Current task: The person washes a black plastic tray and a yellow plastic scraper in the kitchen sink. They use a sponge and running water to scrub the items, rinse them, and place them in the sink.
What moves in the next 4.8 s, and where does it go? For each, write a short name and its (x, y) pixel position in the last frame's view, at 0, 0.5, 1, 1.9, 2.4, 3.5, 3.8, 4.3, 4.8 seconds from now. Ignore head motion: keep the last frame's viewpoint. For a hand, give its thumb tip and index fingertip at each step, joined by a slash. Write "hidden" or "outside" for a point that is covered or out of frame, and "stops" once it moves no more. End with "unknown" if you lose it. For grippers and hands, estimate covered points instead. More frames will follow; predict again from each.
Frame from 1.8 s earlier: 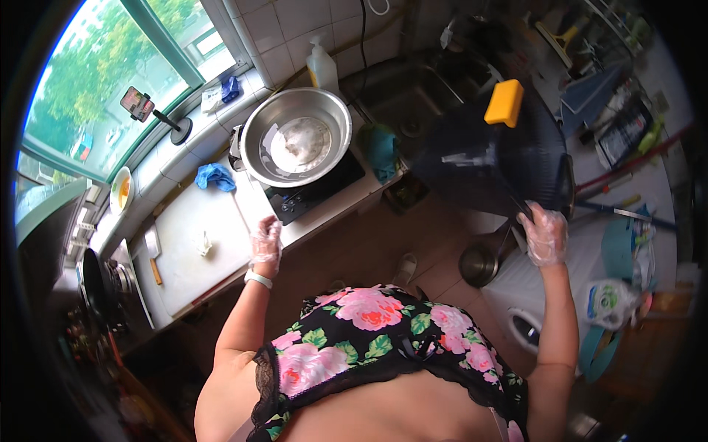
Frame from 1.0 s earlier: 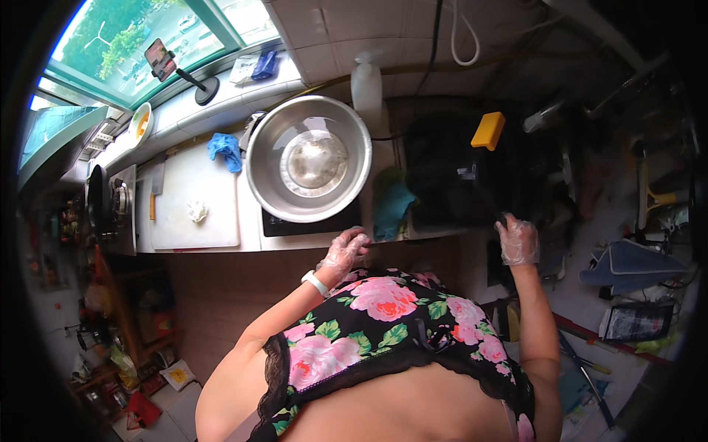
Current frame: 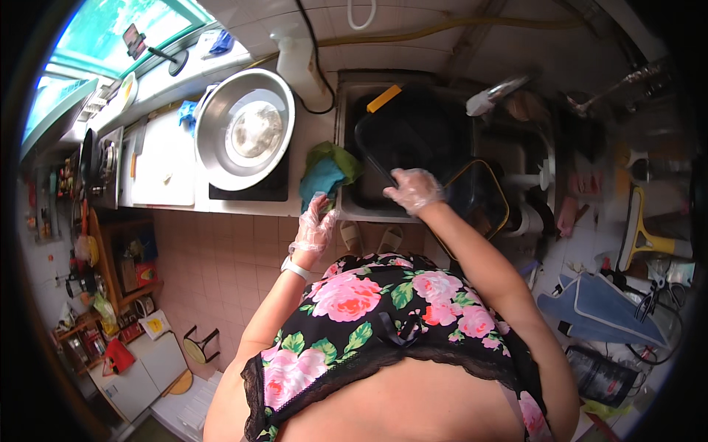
translucent lid with yellow rim: (473, 204) (460, 216) (466, 214) (452, 217) stops
left hand: (335, 214)/(325, 195) (324, 215)/(319, 203) (332, 219)/(327, 207) (327, 188)/(334, 167) (321, 202)/(321, 172) (308, 192)/(308, 181) (300, 190)/(297, 181) (319, 196)/(326, 175) (331, 195)/(324, 169)
right hand: (395, 182)/(402, 175) (462, 128)/(467, 120) (487, 178)/(498, 171) (443, 160)/(440, 149) (453, 117)/(451, 115) (414, 208)/(415, 189) (404, 195)/(405, 176) (378, 192)/(373, 173) (447, 194)/(456, 178)

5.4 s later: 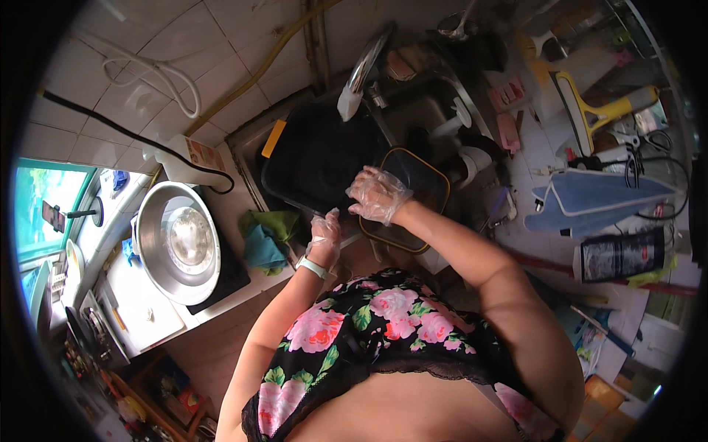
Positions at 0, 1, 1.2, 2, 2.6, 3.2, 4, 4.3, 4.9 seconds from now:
translucent lid with yellow rim: (407, 201) (348, 255) (348, 255) (339, 255) (332, 251) (342, 249) stops
small grey scrubbing cloth: hidden (421, 52) (438, 62) (340, 158) (317, 180) (282, 130) (315, 175) (328, 156) (323, 194)
left hand: (334, 207)/(336, 208) (290, 209)/(272, 202) (292, 205)/(277, 198) (300, 207)/(285, 197) (297, 207)/(280, 192) (298, 202)/(283, 190) (298, 200)/(285, 189) (303, 211)/(289, 199) (300, 205)/(291, 195)
right hand: (355, 207)/(356, 194) (423, 51)/(422, 45) (445, 49)/(441, 44) (342, 163)/(341, 160) (301, 191)/(305, 193) (275, 143)/(287, 138) (301, 166)/(315, 163) (325, 162)/(321, 157) (315, 199)/(315, 198)

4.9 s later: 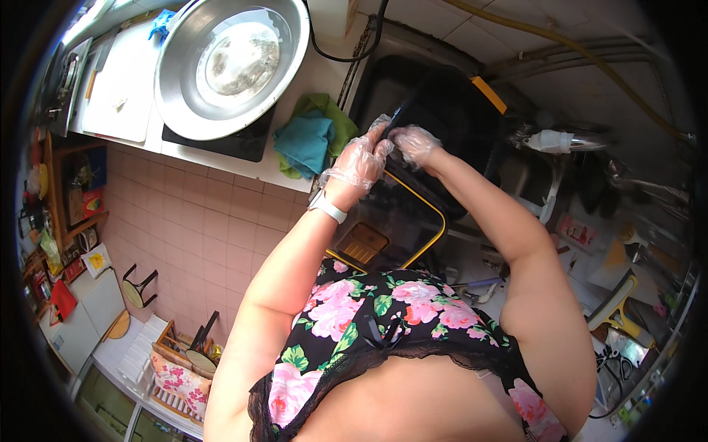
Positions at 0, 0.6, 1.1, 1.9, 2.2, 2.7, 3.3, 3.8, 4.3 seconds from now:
black plastic bin with yellow latch: (445, 133) (452, 137) (448, 137) (447, 139) (446, 149) (449, 146) (447, 149) (448, 149) (449, 141)
translucent lid with yellow rim: (389, 223) (384, 231) (389, 227) (379, 223) (380, 224) (380, 223) (375, 222) stops
small grey scrubbing cloth: (398, 149) (394, 149) (426, 149) (423, 176) (465, 93) (417, 105) (449, 166) (430, 137) (402, 152)
right hand: (389, 147)/(386, 145) (399, 168)/(396, 160) (430, 157)/(427, 156) (418, 182)/(420, 183) (465, 101)/(465, 89) (427, 112)/(421, 105) (454, 177)/(451, 174) (423, 147)/(421, 139) (387, 156)/(386, 157)

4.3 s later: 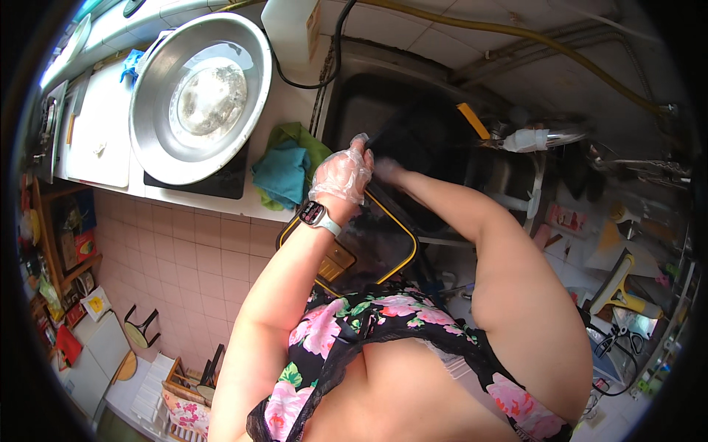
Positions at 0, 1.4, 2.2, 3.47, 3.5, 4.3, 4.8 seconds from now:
translucent lid with yellow rim: (360, 243) (347, 235) (336, 265) (322, 255) (320, 255) (335, 242) (333, 237)
small grey scrubbing cloth: (382, 168) hidden (389, 175) (321, 167) (329, 162) (462, 165) (485, 153)
left hand: (368, 152)/(362, 140) (297, 239)/(289, 226) (251, 226)/(258, 217) (246, 199)/(266, 190) (246, 199)/(267, 190) (248, 199)/(267, 193) (243, 207)/(263, 200)
right hand: (367, 173)/(367, 175) (382, 180)/(381, 174) (400, 178)/(394, 163) (320, 197)/(306, 184) (332, 193)/(317, 181) (461, 158)/(460, 146) (484, 146)/(480, 148)

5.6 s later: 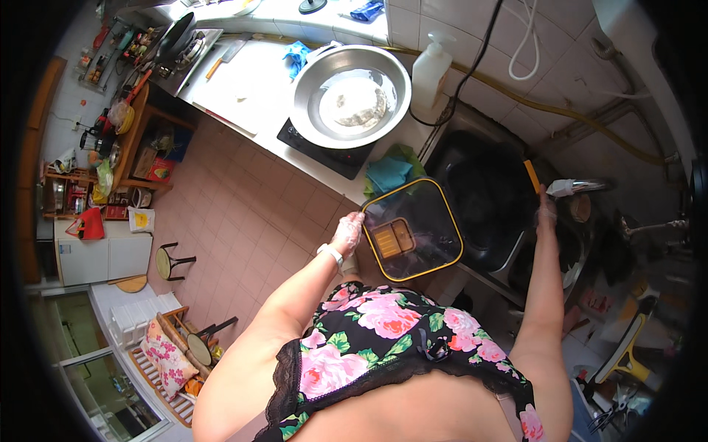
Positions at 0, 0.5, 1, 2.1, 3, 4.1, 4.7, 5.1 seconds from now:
stainless steel basin: (351, 97) (351, 97) (369, 102) (358, 105) (250, 59) (242, 49) stops
small grey scrubbing cloth: (545, 226) (546, 225) (497, 185) (430, 134) (300, 56) (321, 77) (479, 220) (501, 217)
left hand: (364, 213)/(369, 218) (294, 182)/(299, 183) (320, 110)/(325, 111) (316, 88)/(314, 92) (223, 61)/(221, 66) (207, 87)/(210, 90) (276, 139)/(279, 137) (359, 203)/(362, 195)
right hand: (544, 187)/(540, 193) (555, 219)/(557, 217) (503, 174)/(503, 178) (425, 120)/(429, 138) (293, 51)/(301, 63) (325, 64)/(325, 80) (502, 211)/(489, 217) (522, 220)/(509, 217)

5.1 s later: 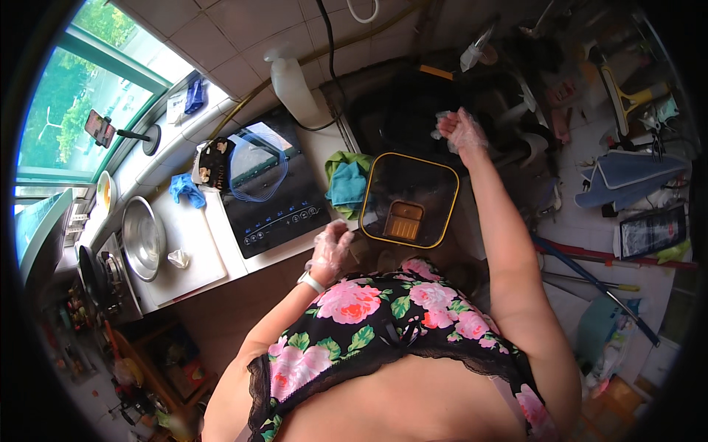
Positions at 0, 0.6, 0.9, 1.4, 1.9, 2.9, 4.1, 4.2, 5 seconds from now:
translucent lid with yellow rim: (409, 201) (403, 200) (395, 203) (392, 198) (394, 190) (425, 127) (431, 116) stops
small grey scrubbing cloth: (445, 125) (434, 153) (418, 141) (427, 150) (440, 162) (448, 154) (438, 82) (441, 82) (486, 63)
left hand: (350, 234)/(344, 227) (352, 217)/(350, 218) (346, 220)/(345, 216) (354, 225)/(341, 218) (333, 221)/(321, 211) (382, 103)/(348, 84) (397, 58)/(386, 64) (396, 59)/(385, 66) (382, 92)/(378, 95)
right hand: (460, 110)/(449, 118) (438, 160)/(435, 157) (416, 145)/(409, 139) (415, 174)/(414, 170) (452, 150)/(445, 156) (457, 154)/(455, 144) (457, 87)/(462, 81) (465, 90)/(470, 85) (489, 60)/(492, 55)

